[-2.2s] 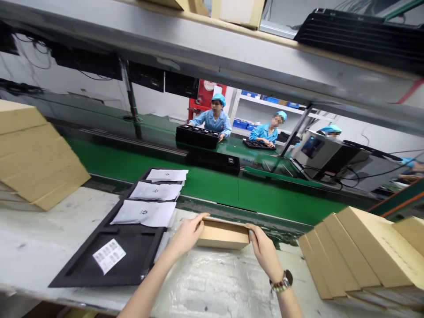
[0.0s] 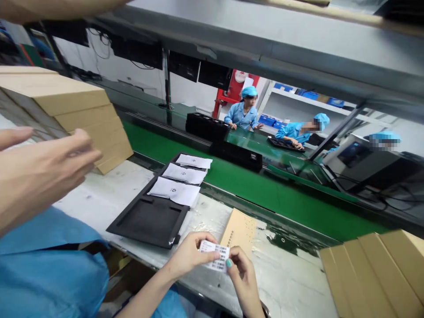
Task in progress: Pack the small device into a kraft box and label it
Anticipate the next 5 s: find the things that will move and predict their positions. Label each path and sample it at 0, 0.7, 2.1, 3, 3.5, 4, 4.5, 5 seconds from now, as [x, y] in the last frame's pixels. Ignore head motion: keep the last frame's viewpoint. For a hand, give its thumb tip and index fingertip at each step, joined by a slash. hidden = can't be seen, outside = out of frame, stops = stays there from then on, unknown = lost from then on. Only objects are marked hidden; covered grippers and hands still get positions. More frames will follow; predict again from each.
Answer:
small kraft box: [239, 234] [239, 234] hidden [205, 259] [225, 284] stops
white barcode label: [215, 256] [221, 275] hidden hidden [240, 281] [230, 285] [231, 289] [231, 288]
left hand: [221, 255]/[217, 247] [221, 272]/[227, 266] unknown
right hand: [228, 260]/[225, 263] [224, 267]/[220, 272] unknown

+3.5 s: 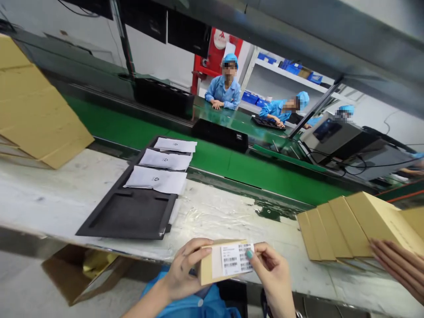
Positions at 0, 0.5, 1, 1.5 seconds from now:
white barcode label: [237, 258] [227, 264] stops
left hand: [215, 277]/[210, 252] [212, 278]/[203, 262] [209, 278]/[212, 267] [209, 277]/[213, 266]
right hand: [249, 253]/[248, 259] [239, 253]/[241, 263] stops

